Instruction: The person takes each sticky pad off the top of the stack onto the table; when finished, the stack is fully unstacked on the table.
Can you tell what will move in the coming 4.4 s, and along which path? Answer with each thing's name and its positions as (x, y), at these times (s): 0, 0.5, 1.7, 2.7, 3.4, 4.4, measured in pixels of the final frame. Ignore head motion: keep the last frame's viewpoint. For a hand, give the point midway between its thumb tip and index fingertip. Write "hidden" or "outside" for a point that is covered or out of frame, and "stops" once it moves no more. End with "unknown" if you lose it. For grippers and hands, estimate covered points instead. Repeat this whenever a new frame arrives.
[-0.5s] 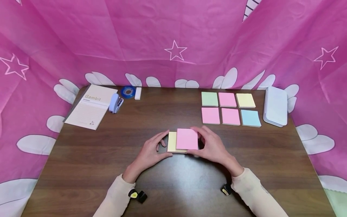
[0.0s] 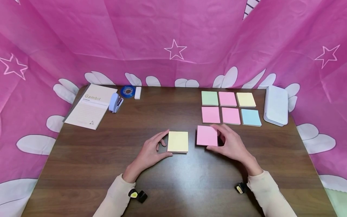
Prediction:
yellow sticky note pad: (178, 142) (178, 142) (178, 142) (179, 142) (203, 140) (233, 137)
right hand: (202, 136) (206, 136) (191, 139) (176, 142) (198, 140) (228, 136)

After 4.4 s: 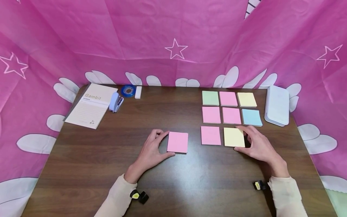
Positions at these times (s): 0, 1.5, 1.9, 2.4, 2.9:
pink sticky note pad: (178, 142) (178, 142) (179, 142) (184, 137) hidden
right hand: (229, 136) (187, 142) (178, 144) (182, 138) unknown

